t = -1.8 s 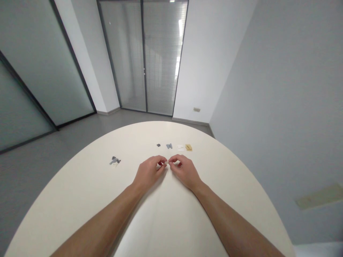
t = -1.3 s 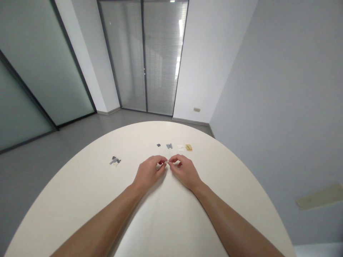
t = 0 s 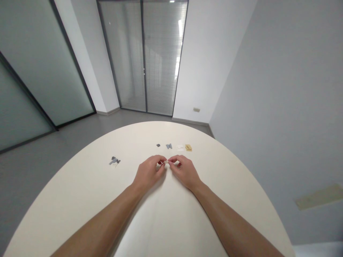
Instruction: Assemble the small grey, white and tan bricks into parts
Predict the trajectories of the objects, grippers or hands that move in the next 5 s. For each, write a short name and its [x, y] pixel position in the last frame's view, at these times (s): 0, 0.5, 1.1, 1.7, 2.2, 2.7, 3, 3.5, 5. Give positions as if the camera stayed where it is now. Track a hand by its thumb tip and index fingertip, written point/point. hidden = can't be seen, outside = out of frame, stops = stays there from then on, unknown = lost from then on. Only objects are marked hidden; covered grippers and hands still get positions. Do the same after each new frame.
right hand: [170, 163]/[168, 163] [170, 162]/[168, 162] [170, 162]/[168, 162] [170, 162]/[168, 162] [171, 162]/[168, 162] [171, 162]/[168, 163] [171, 163]/[168, 162] [171, 162]/[168, 162] [181, 147]/[180, 146]

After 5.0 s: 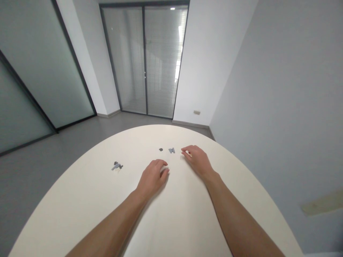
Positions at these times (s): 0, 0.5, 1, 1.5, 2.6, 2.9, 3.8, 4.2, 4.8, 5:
right hand: [183, 151]/[182, 150] [185, 155]/[183, 155] [184, 155]/[182, 154] [183, 155]/[181, 152] [178, 156]/[176, 155] [179, 153]/[177, 152] [182, 148]/[182, 149] [182, 150]/[181, 149] [186, 159]/[181, 144] [185, 158]/[181, 145]

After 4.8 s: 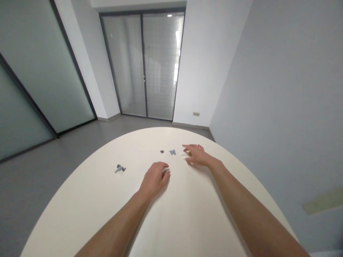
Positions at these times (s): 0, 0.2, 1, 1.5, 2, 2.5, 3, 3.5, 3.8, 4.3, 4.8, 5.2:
small white brick assembly: [168, 168] [168, 169] [169, 168] [168, 168] [163, 164] [160, 163] [163, 164] [167, 165] [169, 169] [171, 170] stops
small white brick: hidden hidden [183, 153] [184, 157] [183, 163] [184, 165] [184, 164] [182, 165] [171, 172] [173, 169] [174, 166] [174, 166]
left hand: [168, 172]/[169, 168] [167, 172]/[168, 168] [168, 172]/[169, 168] [168, 171]/[169, 169] [163, 167]/[162, 164] [154, 166]/[144, 159] [174, 174]/[168, 163] [165, 171]/[168, 163] [167, 171]/[170, 166] [171, 172]/[172, 169] stops
right hand: [188, 160]/[182, 146] [186, 159]/[182, 147] [184, 154]/[181, 144] [186, 161]/[183, 158] [185, 167]/[182, 162] [185, 167]/[182, 162] [185, 167]/[182, 161] [184, 168]/[181, 162] [173, 177]/[170, 170] [175, 170]/[173, 170] [176, 167]/[172, 169] [176, 167]/[172, 169]

